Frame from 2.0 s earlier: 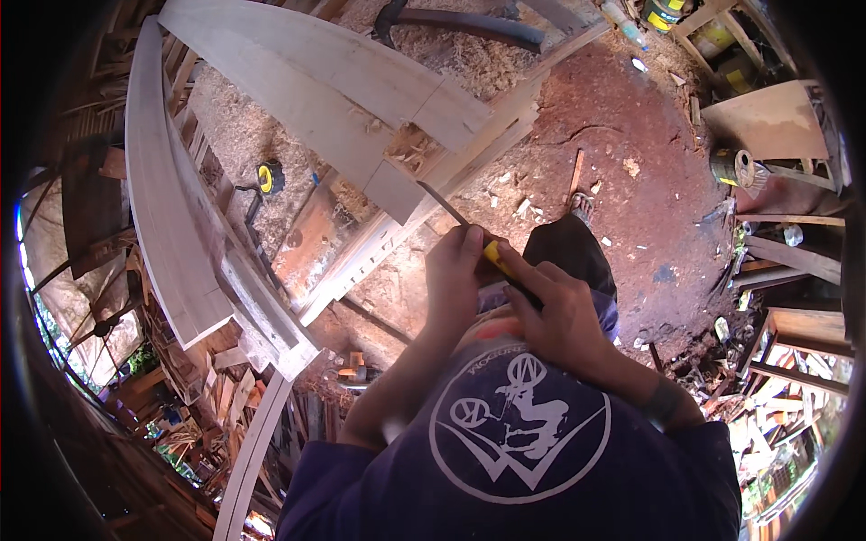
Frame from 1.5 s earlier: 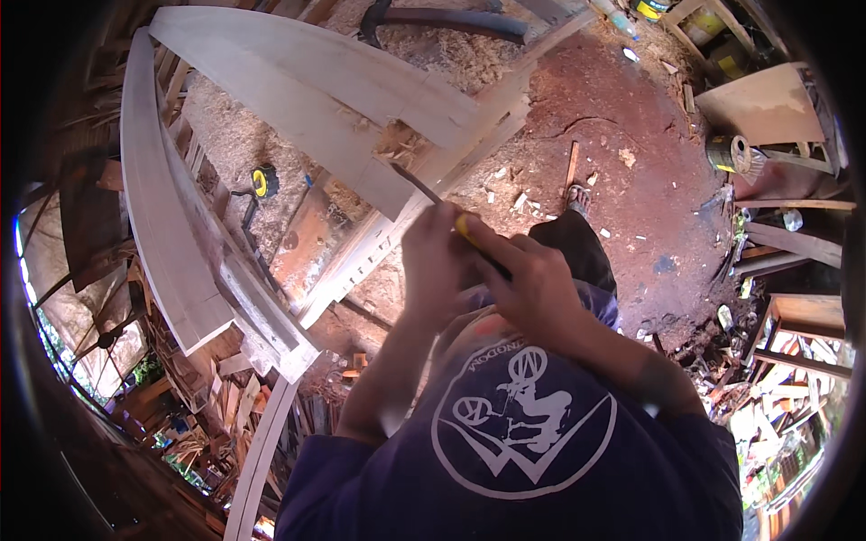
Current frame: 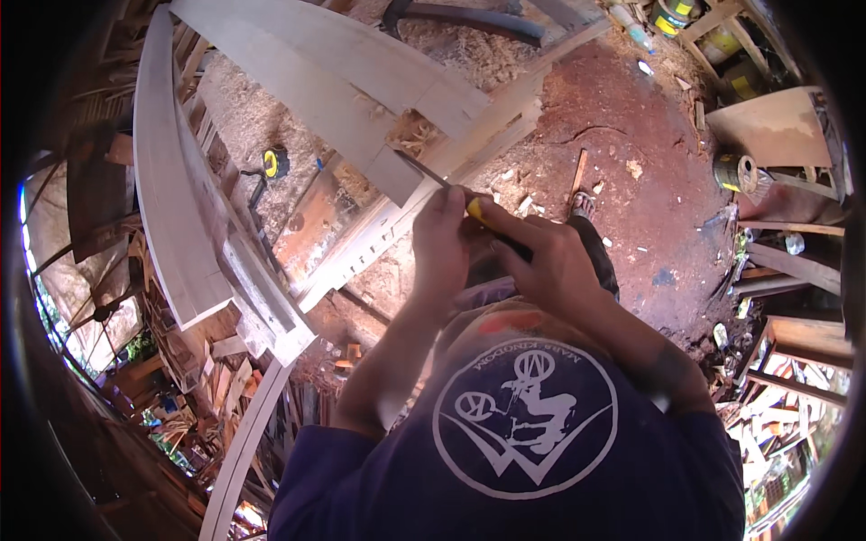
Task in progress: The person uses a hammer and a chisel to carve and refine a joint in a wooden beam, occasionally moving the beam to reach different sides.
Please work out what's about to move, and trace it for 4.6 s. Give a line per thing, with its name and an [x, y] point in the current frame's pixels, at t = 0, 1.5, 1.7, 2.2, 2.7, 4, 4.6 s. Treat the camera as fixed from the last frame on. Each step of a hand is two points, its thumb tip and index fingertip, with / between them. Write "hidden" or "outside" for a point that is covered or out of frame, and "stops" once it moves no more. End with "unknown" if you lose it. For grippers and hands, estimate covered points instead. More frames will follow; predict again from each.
chisel with yellow and black handle: [467, 203] [452, 192] [458, 193] [475, 211] [466, 216] [453, 196] [520, 178]
left hand: [446, 185]/[466, 191] [449, 179]/[470, 185] [444, 181]/[463, 186] [464, 199]/[485, 205] [457, 206]/[477, 214] [443, 187]/[459, 190] [507, 165]/[519, 164]
right hand: [492, 237]/[474, 193] [497, 237]/[480, 195] [483, 238]/[475, 197] [507, 255]/[497, 213] [497, 262]/[486, 214] [478, 236]/[471, 196] [571, 224]/[552, 171]

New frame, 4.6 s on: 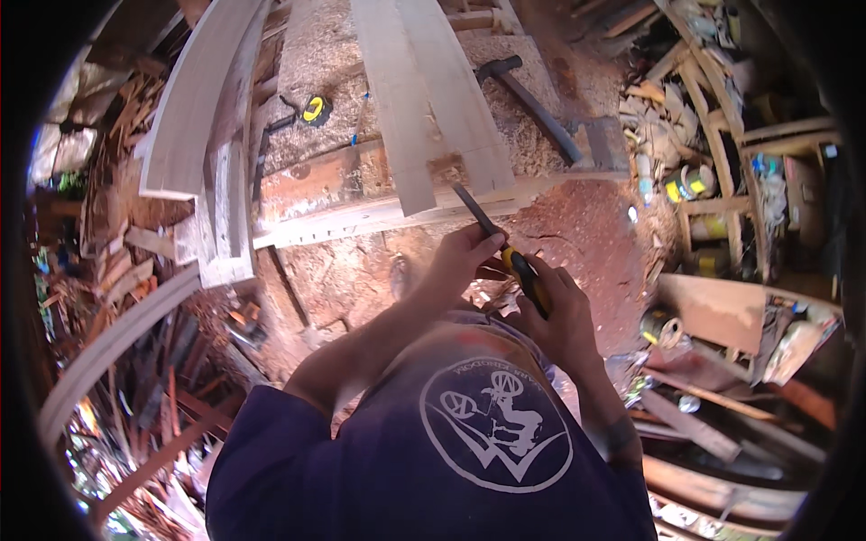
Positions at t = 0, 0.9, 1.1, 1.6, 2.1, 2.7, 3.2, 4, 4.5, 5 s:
chisel with yellow and black handle: [502, 246] [484, 136] [489, 127] [483, 127] [471, 129] [469, 125] [454, 126] [607, 138] [587, 127] [563, 107]
left hand: [498, 233]/[505, 237] [529, 148]/[495, 109] [524, 133]/[502, 110] [506, 120]/[490, 111] [501, 125]/[489, 113] [497, 127]/[480, 111] [473, 114]/[451, 107] [450, 181]/[451, 169] [456, 178]/[460, 177] [480, 179]/[466, 163]
right hand: [521, 295]/[528, 254] [545, 136]/[507, 128] [543, 124]/[510, 121] [524, 121]/[491, 119] [519, 125]/[485, 118] [518, 123]/[486, 119] [479, 108]/[467, 105] [644, 152]/[626, 142] [625, 144]/[606, 137] [605, 126]/[589, 118]

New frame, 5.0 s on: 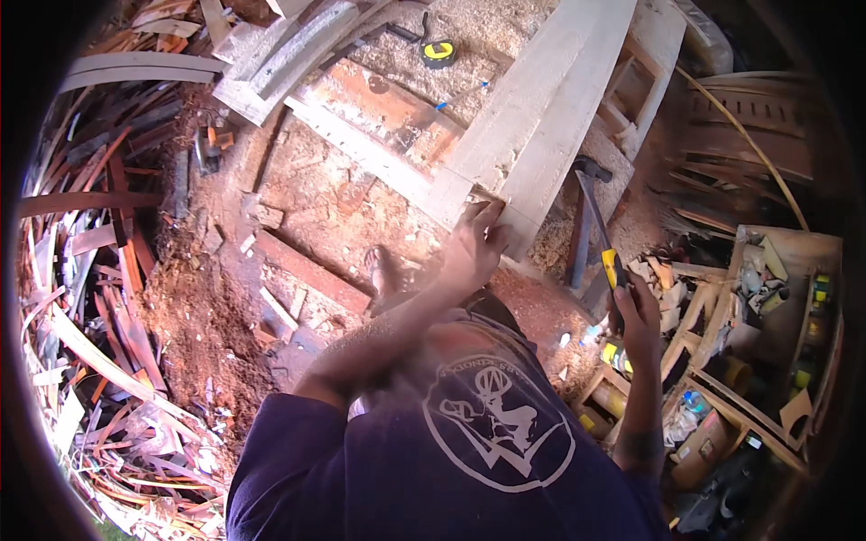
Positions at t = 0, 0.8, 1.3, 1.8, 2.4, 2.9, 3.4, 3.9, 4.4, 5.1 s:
chisel with yellow and black handle: [606, 246] [543, 262] [474, 278] [471, 276] [474, 270] [483, 276] [481, 271] [487, 292] [576, 260] [582, 221]
left hand: [499, 230]/[501, 209] [492, 272]/[502, 259] [479, 323]/[472, 308] [479, 313]/[471, 298] [489, 305]/[482, 292] [495, 305]/[493, 295] [492, 298]/[492, 287] [476, 308]/[495, 299] [579, 285]/[591, 264] [588, 232]/[584, 211]
right hand: [619, 288]/[614, 270] [556, 318]/[570, 279] [439, 319]/[459, 320] [438, 304]/[464, 295] [443, 304]/[471, 295] [454, 314]/[480, 300] [452, 307]/[483, 295] [486, 341]/[495, 320] [604, 302]/[617, 272] [638, 246]/[641, 230]

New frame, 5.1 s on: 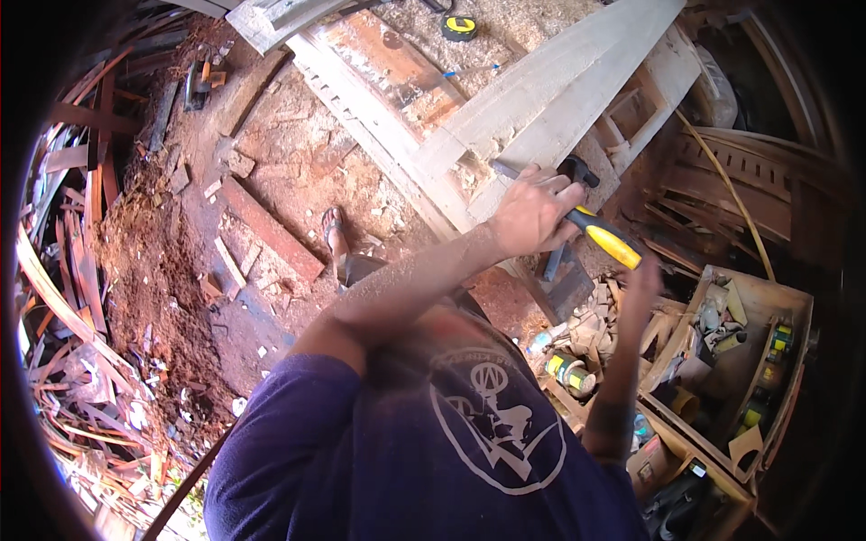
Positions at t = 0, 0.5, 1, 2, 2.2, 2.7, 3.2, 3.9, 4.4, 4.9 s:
chisel with yellow and black handle: [568, 211] [583, 213] [584, 200] [577, 189] [577, 176] [536, 158] [482, 200] [399, 193] [426, 64] [455, 49]
claw hammer: [566, 229] [578, 229] [690, 322] [721, 310] [730, 304] [735, 233] [660, 260] [560, 223] [567, 234] [567, 234]
left hand: [573, 224]/[573, 202] [582, 224]/[586, 206] [580, 208]/[579, 194] [574, 203]/[581, 181] [576, 191]/[575, 168] [559, 172]/[542, 157] [492, 213]/[481, 192] [416, 196]/[402, 199] [434, 79]/[416, 73] [453, 59]/[458, 46]
right hand: [617, 250]/[621, 237] [569, 218]/[573, 210] [691, 315]/[676, 314] [718, 312]/[701, 300] [727, 306]/[712, 293] [717, 260]/[714, 254] [651, 266]/[644, 271] [554, 237]/[564, 230] [477, 276]/[474, 280] [432, 265]/[422, 269]

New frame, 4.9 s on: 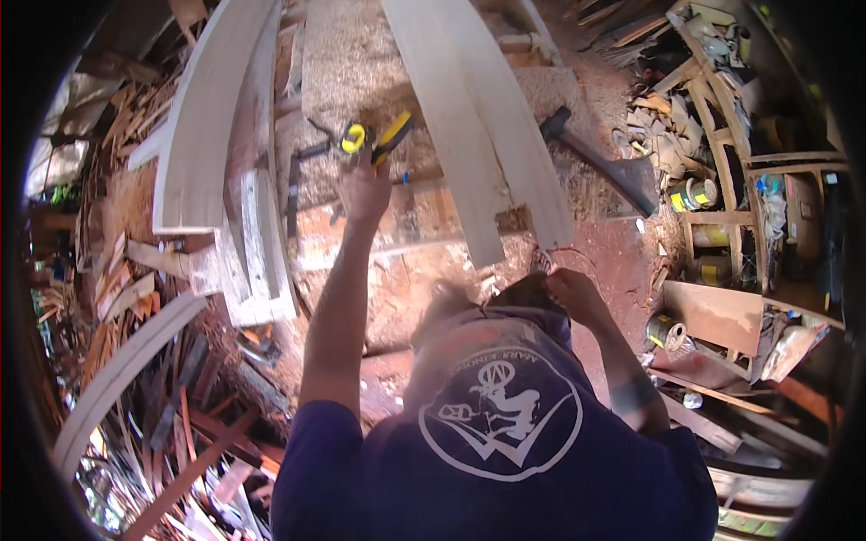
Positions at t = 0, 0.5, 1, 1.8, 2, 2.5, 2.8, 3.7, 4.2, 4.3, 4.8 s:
chisel with yellow and black handle: [375, 156] [366, 181] stops
claw hammer: [595, 160] [595, 160] [595, 160] [595, 160] [595, 160] [603, 133] [545, 64] [378, 124] stops
long wooden beam with notched end: [467, 97] [439, 22] [450, 39] [470, 46] [509, 50] [491, 46] [487, 38] [463, 6] [504, 6] [541, 32] [566, 78]
left hand: [384, 161]/[372, 149] [477, 241]/[474, 233] [451, 249]/[449, 261] [471, 127]/[439, 136] [502, 133]/[476, 139] [476, 154]/[435, 145] [488, 202]/[460, 189] [482, 112]/[485, 113] [523, 93]/[491, 70] [572, 105]/[547, 58] [560, 151]/[534, 118]
right hand: [551, 282]/[548, 288] [539, 225]/[561, 221] [513, 229]/[532, 227] [572, 210]/[583, 200] [611, 200]/[624, 181] [618, 145]/[612, 136] [559, 96]/[559, 86] [565, 198]/[590, 176] [578, 191]/[581, 168] [650, 172]/[657, 145] [629, 176]/[629, 154]

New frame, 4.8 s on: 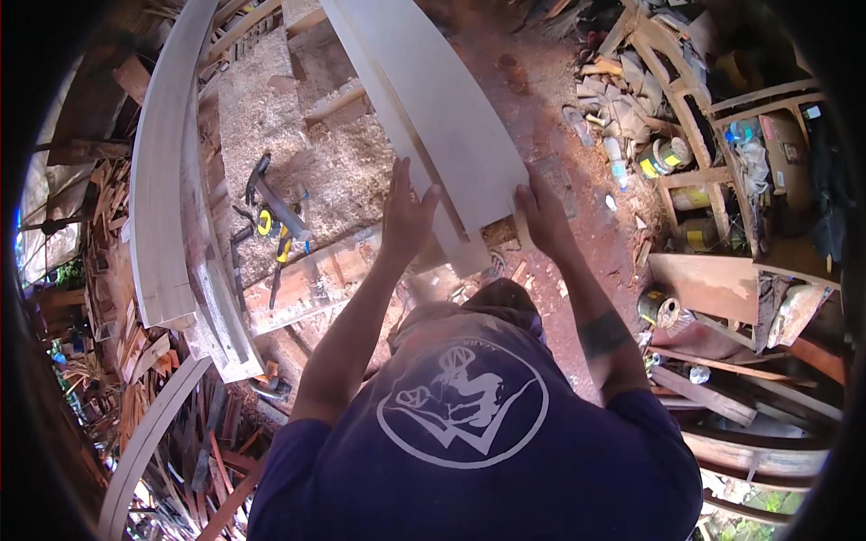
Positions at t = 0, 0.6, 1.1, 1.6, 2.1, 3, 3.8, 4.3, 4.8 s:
left hand: [435, 186]/[405, 157] [421, 264]/[424, 245] [388, 273]/[392, 263] [406, 228]/[417, 217] [399, 217]/[408, 209] [385, 260]/[388, 251] [251, 370]/[252, 369] [205, 342]/[198, 342] [174, 312]/[158, 311]
right hand: [521, 189]/[523, 160] [507, 269]/[502, 247] [533, 298]/[538, 285] [509, 293]/[508, 270] [484, 230]/[482, 213] [492, 246]/[494, 219] [394, 284]/[393, 284] [311, 338]/[317, 326] [309, 332]/[316, 320]

